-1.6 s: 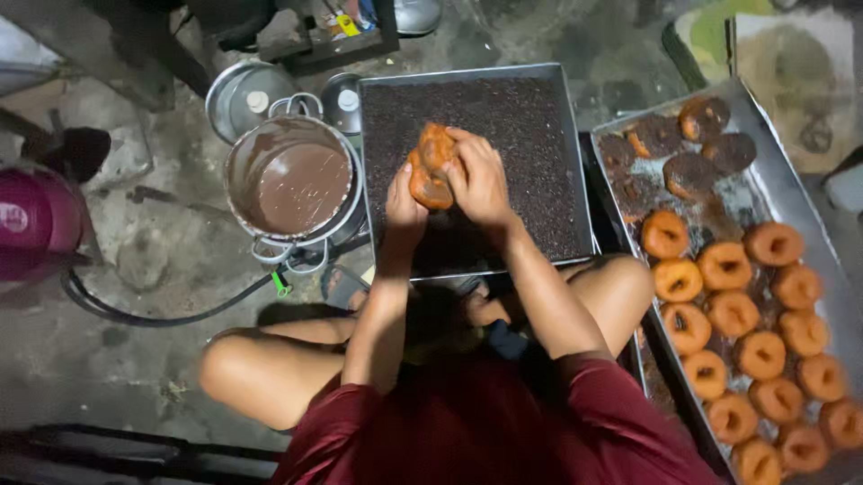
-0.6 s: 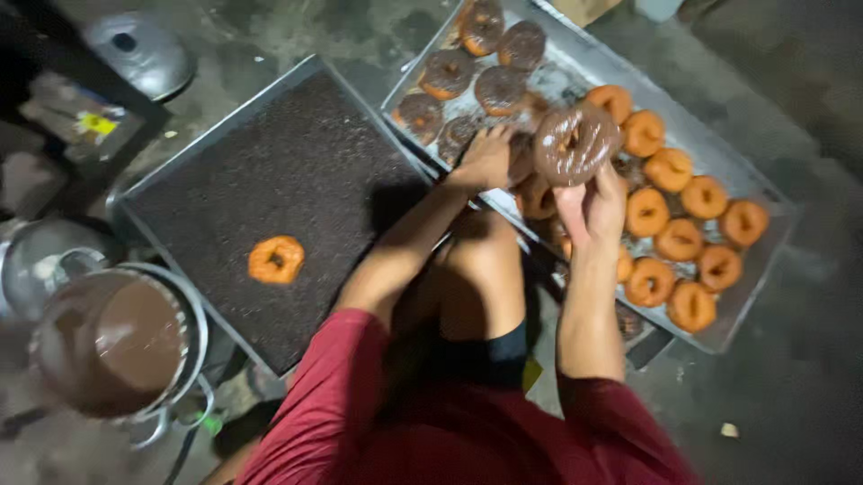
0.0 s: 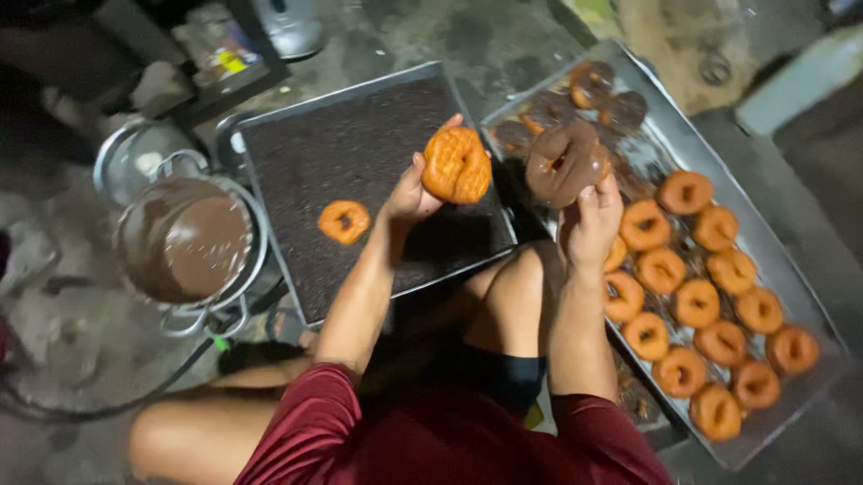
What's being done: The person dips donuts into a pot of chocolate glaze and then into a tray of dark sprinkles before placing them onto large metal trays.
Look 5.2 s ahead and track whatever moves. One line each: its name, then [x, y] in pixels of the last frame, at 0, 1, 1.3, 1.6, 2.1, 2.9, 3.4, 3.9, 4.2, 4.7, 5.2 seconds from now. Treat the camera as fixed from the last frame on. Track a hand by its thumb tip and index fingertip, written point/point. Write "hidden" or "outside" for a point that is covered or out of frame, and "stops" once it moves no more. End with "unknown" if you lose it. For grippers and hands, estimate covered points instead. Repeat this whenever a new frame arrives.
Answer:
ring donut: [344, 221] [344, 221] [344, 221] [344, 221] [344, 221] [344, 221] [344, 221] [344, 221] [344, 221] [344, 221] [323, 216]
ring donut: [566, 163] [356, 198] [337, 209] [369, 218] [352, 218] [344, 227] [376, 174] [555, 168] [563, 197] [574, 204] [574, 204]
ring donut: [457, 164] [335, 217] [347, 221] [336, 217] [341, 232] [354, 225] [304, 211] [354, 168] [373, 137] [506, 157] [615, 164]
left hand: [414, 157]/[459, 121] [330, 237]/[314, 184] [345, 226]/[344, 190] [355, 234]/[327, 203] [359, 242]/[348, 218] [366, 236]/[355, 216] [308, 214]/[293, 189] [369, 166]/[355, 164] [354, 137]/[364, 130] [478, 160]/[499, 152] [358, 219]/[350, 205]
right hand: [588, 183]/[589, 155] [374, 223]/[376, 207] [352, 225]/[354, 212] [379, 222]/[382, 217] [368, 231]/[371, 222] [364, 235]/[357, 221] [370, 188]/[369, 181] [575, 167]/[574, 168] [592, 199]/[588, 198] [536, 164]/[521, 158] [639, 168]/[635, 163]

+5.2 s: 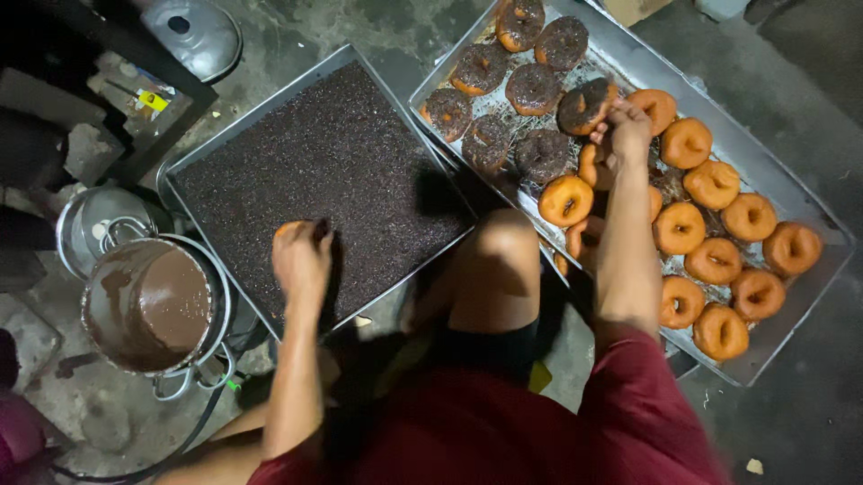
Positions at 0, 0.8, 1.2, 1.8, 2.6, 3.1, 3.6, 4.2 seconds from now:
ring donut: [295, 237] [422, 150] [517, 93] [604, 81] stops
ring donut: [595, 163] [595, 163] [595, 163] [601, 159] [419, 240] [267, 370] [183, 375] [195, 343]
ring donut: [566, 201] [566, 201] [566, 201] [566, 201] [407, 245] [300, 325] [180, 387] outside
left hand: [327, 235]/[315, 223] [388, 157]/[394, 142] [481, 100]/[488, 86] [363, 221]/[366, 206] [345, 262]/[360, 225] [260, 377]/[237, 324] [169, 410]/[130, 396] outside
right hand: [616, 104]/[610, 99] [498, 124]/[478, 123] [548, 95]/[538, 79] [629, 124]/[652, 116] [437, 231]/[434, 208] [288, 394]/[246, 345] [198, 379]/[157, 353] [201, 342]/[186, 335]

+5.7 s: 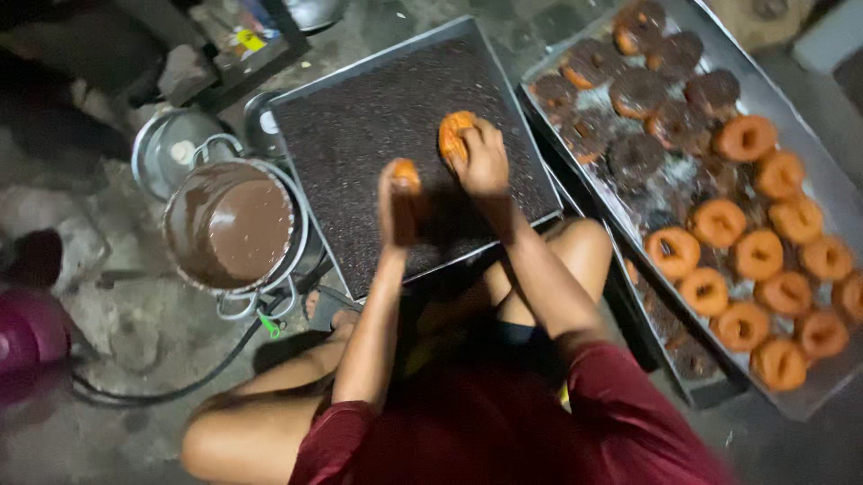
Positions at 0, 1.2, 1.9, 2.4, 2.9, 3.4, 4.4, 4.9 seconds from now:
ring donut: [457, 137] [616, 204] stops
ring donut: [405, 186] [515, 132] [665, 184] stops
ring donut: [719, 222] [719, 222] [714, 227] [626, 196] [328, 268] [223, 275] [372, 185] [399, 182]
ring donut: [672, 252] [672, 252] [672, 252] [590, 212] [348, 274] [388, 282] [377, 198] [389, 202]
left hand: [405, 175]/[408, 162] [510, 131]/[511, 122] [525, 176]/[529, 165] [475, 204]/[485, 189] [321, 275]/[323, 236] [357, 269]/[367, 259] [349, 191]/[365, 173] [364, 196]/[376, 180]
right hand: [453, 155]/[458, 135] [670, 191]/[669, 175] [701, 220]/[749, 222] [629, 193]/[634, 176] [330, 284]/[308, 233] [214, 284]/[194, 278] [371, 210]/[368, 178] [398, 195]/[400, 168]

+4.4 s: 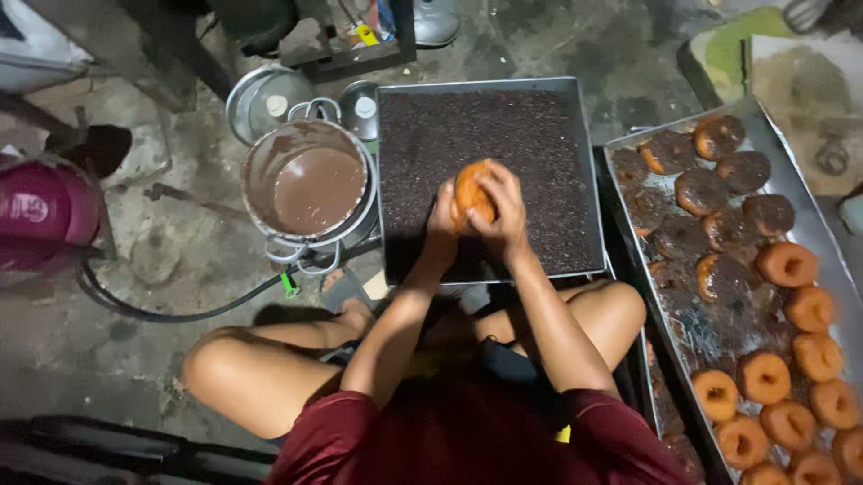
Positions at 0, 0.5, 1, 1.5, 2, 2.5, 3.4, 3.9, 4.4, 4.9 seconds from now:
ring donut: [476, 190] [494, 197] [534, 194] [707, 321] [700, 326] [692, 331] stops
ring donut: [461, 205] [469, 212] [493, 214] [524, 193] [718, 293] [746, 328] stops
ring donut: [765, 377] [765, 377] [765, 377] [765, 377] [765, 377] [767, 381] [452, 235] [266, 201] [277, 232] [426, 180]
ring donut: [713, 396] [713, 396] [713, 396] [713, 396] [713, 396] [713, 396] [452, 221] [222, 268] [218, 276] [427, 198]
left hand: [444, 189]/[462, 178] [456, 198]/[468, 188] [500, 225]/[495, 193] [537, 197]/[534, 185] [700, 269]/[705, 266] [586, 218]/[592, 211] [426, 215]/[449, 200] [161, 291]/[157, 258] [150, 304]/[158, 269] [395, 191]/[404, 170]
right hand: [467, 212]/[479, 182] [491, 208]/[502, 184] [542, 199]/[546, 192] [736, 335]/[727, 317] [758, 307]/[744, 293] [764, 367]/[805, 386] [459, 239]/[470, 222] [274, 206]/[254, 187] [275, 231]/[265, 227] [424, 204]/[434, 165]

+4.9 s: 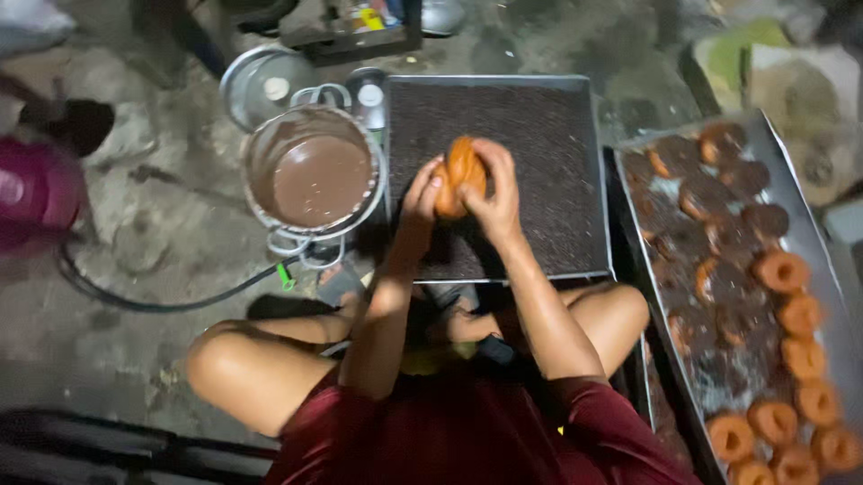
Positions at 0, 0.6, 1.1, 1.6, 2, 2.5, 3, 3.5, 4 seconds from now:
ring donut: [467, 171] [538, 187] [546, 173] [789, 280] [832, 333] [816, 363] stops
ring donut: [446, 187] [490, 185] [471, 191] [597, 200] [714, 339] [731, 340] hidden hidden hidden
ring donut: [752, 476] [752, 476] [752, 476] [752, 476] [752, 476] [771, 434] [733, 279] [370, 224] [299, 211]
ring donut: [729, 436] [729, 436] [729, 436] [729, 436] [729, 436] [697, 367] [652, 271] [355, 234] [230, 290]
left hand: [427, 181]/[436, 159] [510, 191]/[507, 172] [485, 209]/[488, 196] [614, 205]/[613, 196] [751, 329]/[741, 331] [769, 347]/[781, 343] [643, 231]/[687, 240] [360, 251]/[340, 230] [173, 315]/[171, 282]
right hand: [458, 195]/[472, 155] [528, 196]/[536, 186] [526, 181]/[534, 172] [757, 284]/[750, 276] [810, 356]/[806, 351] [778, 429]/[794, 437] [720, 280]/[760, 269] [369, 255]/[344, 199] [292, 210]/[268, 195]

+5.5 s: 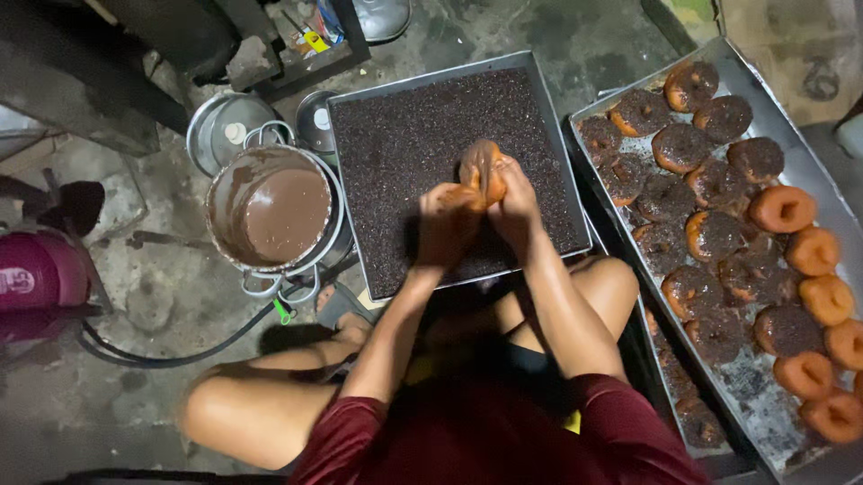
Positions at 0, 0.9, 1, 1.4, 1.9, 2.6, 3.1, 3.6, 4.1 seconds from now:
ring donut: [483, 170] [643, 194] [751, 260] [804, 410] [804, 410] [804, 410] hidden hidden hidden
ring donut: [458, 201] [494, 182] [588, 180] [787, 338] [814, 347] [719, 411] hidden hidden hidden
ring donut: [833, 416] [833, 416] [833, 416] [833, 416] outside [549, 253] [258, 241] [249, 244] [282, 228]
ring donut: [804, 373] [804, 373] [804, 373] [804, 373] [804, 373] [518, 239] [271, 282] [174, 337] [238, 242]
left hand: [476, 210]/[467, 199] [467, 183]/[461, 175] [534, 172]/[532, 161] [755, 313]/[755, 310] [767, 328]/[789, 314] [494, 239]/[528, 227] [281, 283]/[261, 272] [156, 365]/[175, 338] [233, 257]/[225, 231]
right hand: [501, 168]/[486, 158] [661, 217]/[660, 204] [761, 294]/[764, 280] [853, 415]/[854, 411] [862, 354]/outside [557, 256]/[573, 240] [279, 264]/[251, 224] [252, 252]/[224, 242] [298, 246]/[276, 214]

